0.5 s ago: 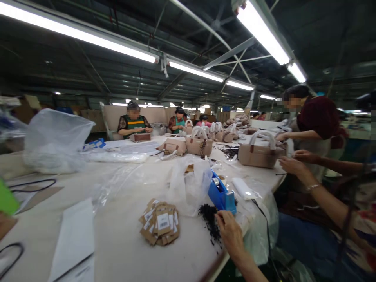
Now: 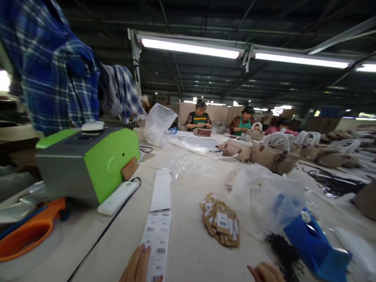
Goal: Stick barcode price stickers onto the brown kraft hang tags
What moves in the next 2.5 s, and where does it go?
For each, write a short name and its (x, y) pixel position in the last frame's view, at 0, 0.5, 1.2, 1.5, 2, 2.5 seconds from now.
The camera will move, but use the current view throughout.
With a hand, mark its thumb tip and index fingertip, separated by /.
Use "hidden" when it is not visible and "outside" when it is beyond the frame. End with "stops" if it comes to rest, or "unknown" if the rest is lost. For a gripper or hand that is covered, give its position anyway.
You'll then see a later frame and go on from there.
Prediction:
strip of white barcode price stickers: (156, 248) (155, 249) (149, 245) (144, 250) (146, 249) (148, 244)

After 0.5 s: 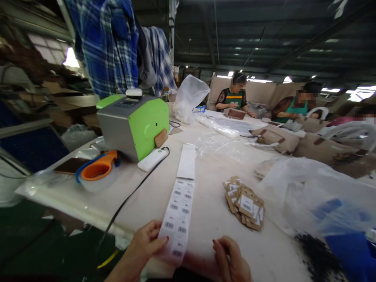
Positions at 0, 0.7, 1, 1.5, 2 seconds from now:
strip of white barcode price stickers: (180, 207) (176, 202) (172, 205) (173, 204) (175, 201)
left hand: (168, 233)/(168, 224) (149, 273)/(150, 275) (147, 261)/(148, 272) (142, 245)/(146, 258) (145, 250)/(152, 255)

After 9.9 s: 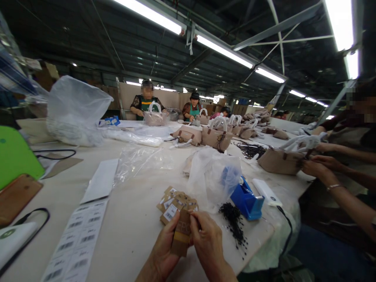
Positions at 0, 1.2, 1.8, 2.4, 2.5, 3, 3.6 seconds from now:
brown kraft hang tag with barcode sticker: (182, 232) (183, 234) (186, 229) (190, 235) (191, 236) (194, 241) (134, 196)
thin black tag fastener cord: (191, 215) (192, 217) (192, 215) (198, 216) (196, 221) (198, 225) (147, 171)
left hand: (181, 212)/(189, 210) (185, 213)/(190, 213) (189, 213)/(195, 217) (198, 231)/(202, 225) (199, 235)/(204, 227) (199, 242)/(201, 226) (150, 202)/(139, 194)
right hand: (195, 216)/(188, 214) (194, 218)/(188, 221) (194, 218)/(190, 226) (198, 219)/(194, 221) (196, 221)/(195, 224) (198, 226)/(198, 233) (158, 165)/(157, 169)

